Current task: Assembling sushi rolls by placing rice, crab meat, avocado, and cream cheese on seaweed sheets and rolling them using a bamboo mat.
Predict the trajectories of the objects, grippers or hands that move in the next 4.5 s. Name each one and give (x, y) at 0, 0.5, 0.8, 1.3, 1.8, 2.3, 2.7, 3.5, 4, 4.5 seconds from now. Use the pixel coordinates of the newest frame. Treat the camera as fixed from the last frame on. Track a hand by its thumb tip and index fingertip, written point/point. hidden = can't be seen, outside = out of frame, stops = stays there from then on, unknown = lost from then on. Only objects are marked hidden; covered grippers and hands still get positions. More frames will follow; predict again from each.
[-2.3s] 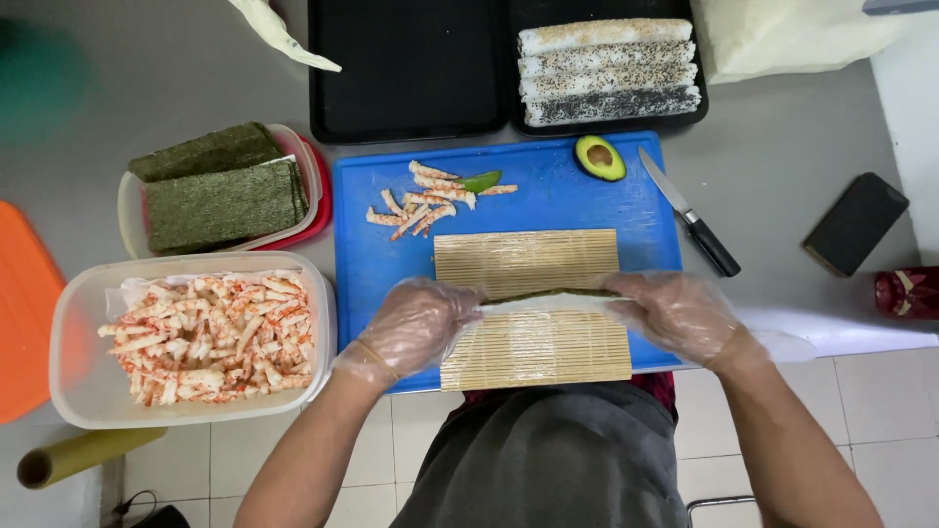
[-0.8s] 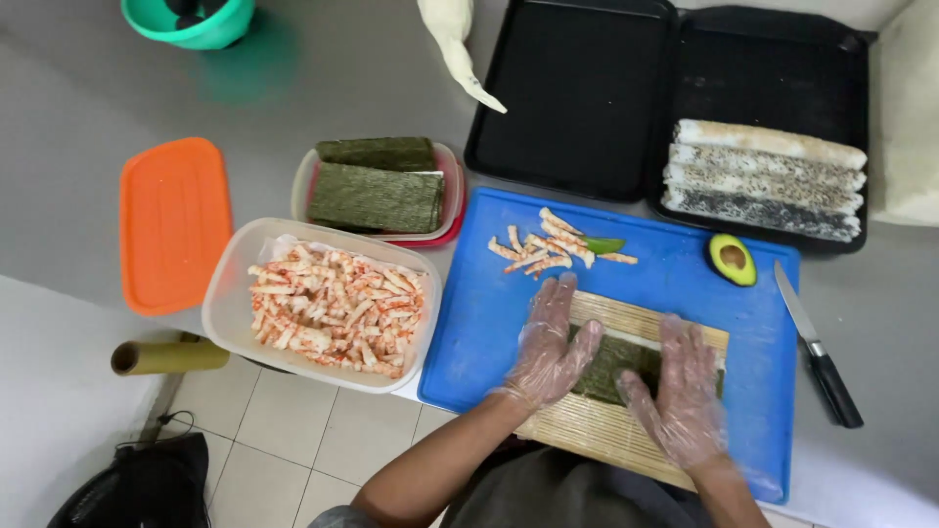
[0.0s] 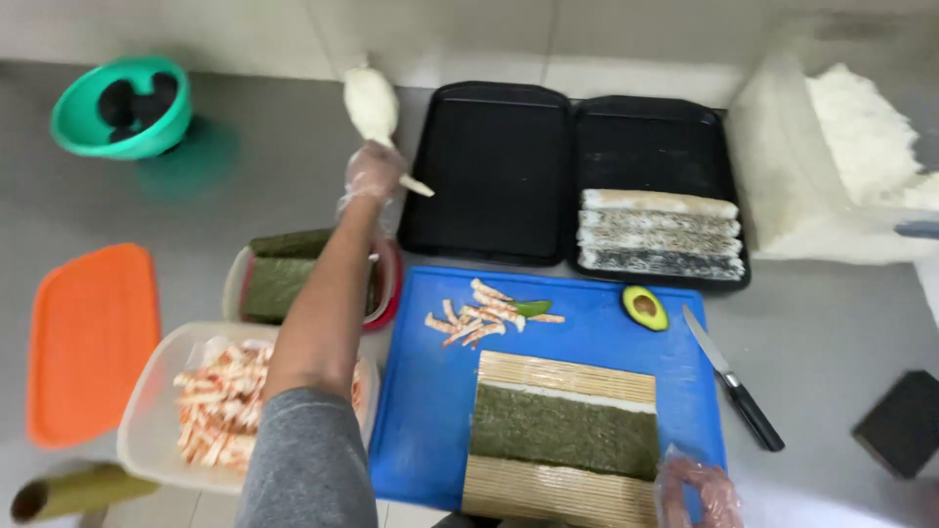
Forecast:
cream cheese piping bag: (373, 111) (375, 108) (380, 105) (718, 285) (791, 295) (759, 293) (721, 320) (684, 325) (752, 338) (840, 375)
left hand: (394, 152)/(391, 163) (395, 129)/(376, 146) (367, 109)/(371, 100) (570, 350)/(580, 345) (695, 397)/(701, 336) (624, 398)/(614, 386) (589, 405)/(573, 400) (560, 408)/(544, 398) (608, 399)/(595, 386) (677, 400)/(663, 389)
right hand: (677, 423)/(675, 413) (727, 513)/(720, 489) (734, 484)/(723, 473) (689, 304)/(694, 244) (701, 326)/(799, 272) (678, 334)/(733, 322) (672, 325)/(728, 318) (633, 343)/(707, 323) (695, 346)/(778, 346) (796, 374)/(896, 387)

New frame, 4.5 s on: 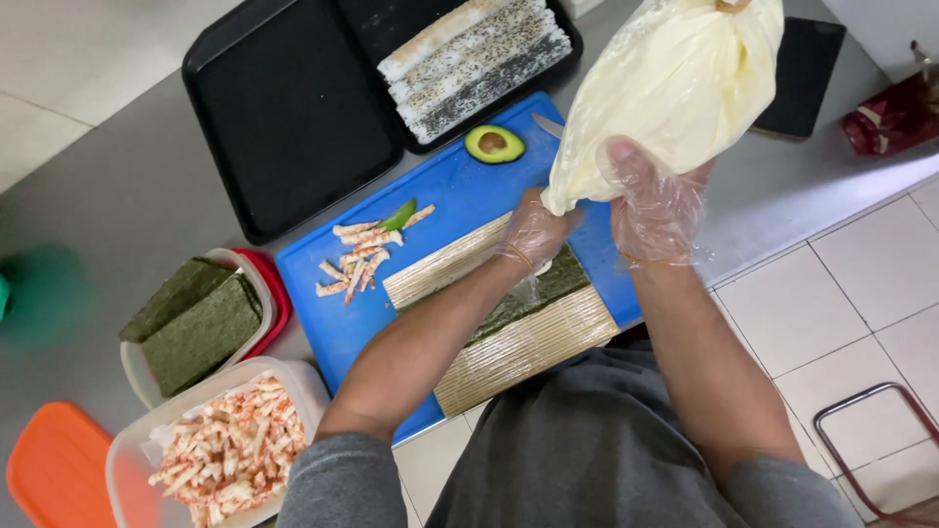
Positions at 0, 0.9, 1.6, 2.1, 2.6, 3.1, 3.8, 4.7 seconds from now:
cream cheese piping bag: (672, 95) (393, 93) (117, 83) (133, 153) (155, 148) stops
strip of cream cheese: hidden (434, 286) (434, 286) (434, 286) (461, 305) stops
crab meat piece: (381, 239) (381, 239) (381, 239) (381, 239) (381, 239) (381, 239) (397, 239) (464, 297)
left hand: (582, 213)/(570, 210) (527, 165)/(527, 129) (218, 118)/(207, 119) (164, 177)/(167, 178) (220, 182)/(204, 188) (359, 260)/(359, 250) (383, 244)/(379, 242) (455, 309)/(456, 300)
right hand: (609, 130)/(701, 76) (417, 199)/(354, 31) (560, 222)/(539, 218) (560, 237)/(514, 234) (560, 274)/(541, 249) (539, 276)/(522, 252) (509, 283)/(498, 273) (476, 306)/(473, 283)

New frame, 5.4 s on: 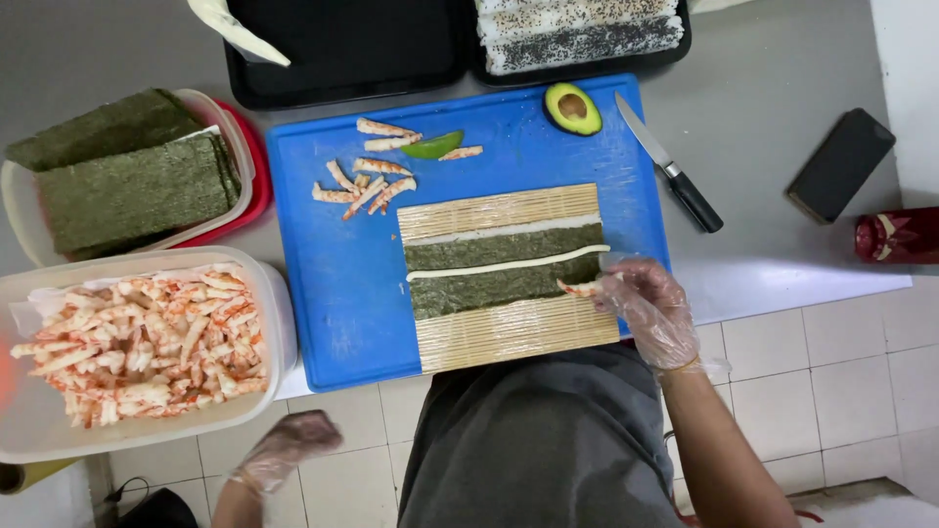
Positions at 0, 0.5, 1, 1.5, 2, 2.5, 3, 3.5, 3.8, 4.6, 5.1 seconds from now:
crab meat piece: (581, 289) (578, 266) (583, 263) (579, 252) (576, 260) stops
crab meat piece: (389, 144) (389, 144) (389, 144) (389, 144) (388, 139) (416, 160) (428, 297) (425, 278) stops
crab meat piece: (332, 195) (332, 195) (332, 195) (332, 195) (332, 195) (332, 195) (332, 195) (332, 195) (332, 195) (433, 247) (434, 291)
left hand: (341, 442)/(339, 436) (346, 422)/(346, 407) (572, 294)/(560, 268) (568, 274)/(559, 264) (379, 151)/(375, 142) (408, 178)/(402, 174) (395, 297)/(381, 272) (419, 292)/(405, 246) (377, 247)/(359, 207) (431, 264)/(413, 242) (435, 298)/(427, 282)
right hand: (607, 288)/(613, 268) (600, 282)/(612, 262) (586, 269)/(596, 237) (583, 265)/(586, 246) (616, 253)/(627, 230) (559, 239)/(563, 221) (450, 304)/(445, 297) (436, 283)/(427, 264) (446, 287)/(444, 254) (435, 283)/(433, 252) (457, 302)/(448, 281)

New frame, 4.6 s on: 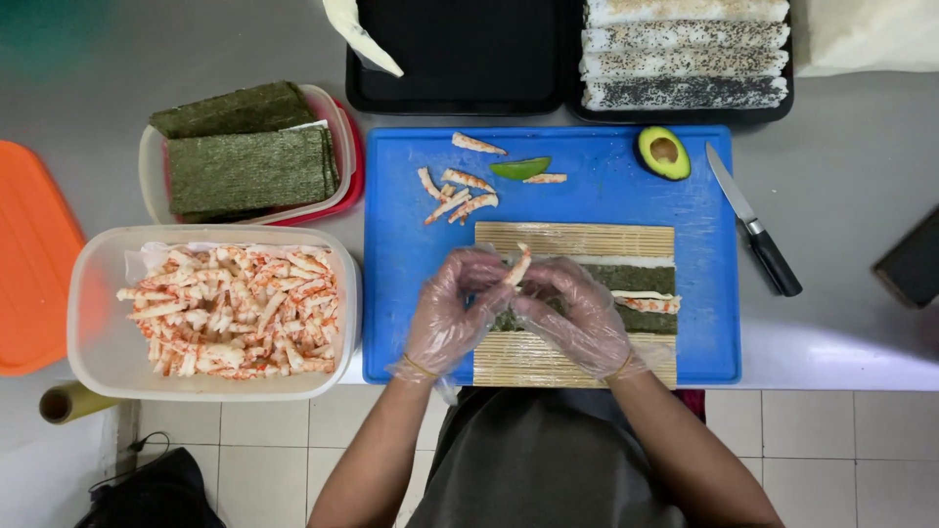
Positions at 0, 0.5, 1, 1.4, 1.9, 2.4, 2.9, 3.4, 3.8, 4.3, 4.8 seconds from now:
crab meat piece: (518, 267) (512, 310) (529, 311) (534, 306) (531, 303) stops
crab meat piece: (468, 179) (468, 179) (468, 179) (468, 179) (468, 179) (468, 179) (473, 179) (572, 299) (574, 311) (568, 302) (565, 302)
left hand: (512, 283)/(498, 259) (510, 316)/(504, 299) (510, 322)/(501, 321) (531, 320)/(528, 285) (519, 302)/(512, 264) (460, 180)/(456, 156) (460, 194)/(462, 173) (550, 304)/(568, 288) (546, 317)/(541, 302) (552, 320)/(551, 298) (556, 319)/(553, 300)
right hand: (515, 302)/(520, 272) (531, 325)/(526, 302) (536, 325)/(536, 316) (533, 311)/(547, 269) (526, 319)/(530, 267) (552, 328)/(557, 287) (574, 303)/(580, 277) (583, 308)/(590, 278) (592, 318)/(592, 311) (587, 309)/(590, 306) (577, 276)/(581, 272)

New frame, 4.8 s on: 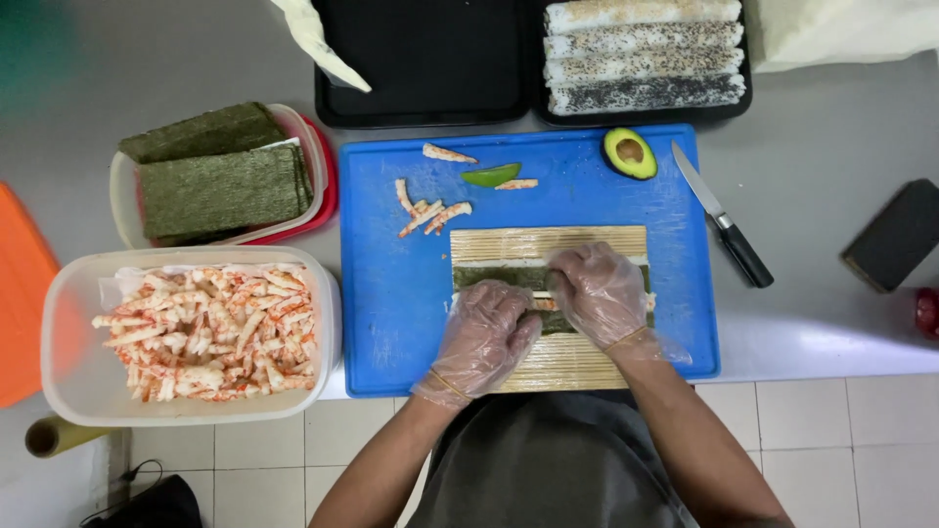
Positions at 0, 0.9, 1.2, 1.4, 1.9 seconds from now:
left hand: (537, 322)/(533, 304) (498, 347)/(489, 344) (470, 334)/(465, 322) (436, 345)/(432, 333) (266, 417)/(253, 407)
right hand: (555, 280)/(559, 275) (546, 278)/(552, 267) (480, 339)/(478, 314) (425, 356)/(417, 342) (471, 215)/(474, 199)

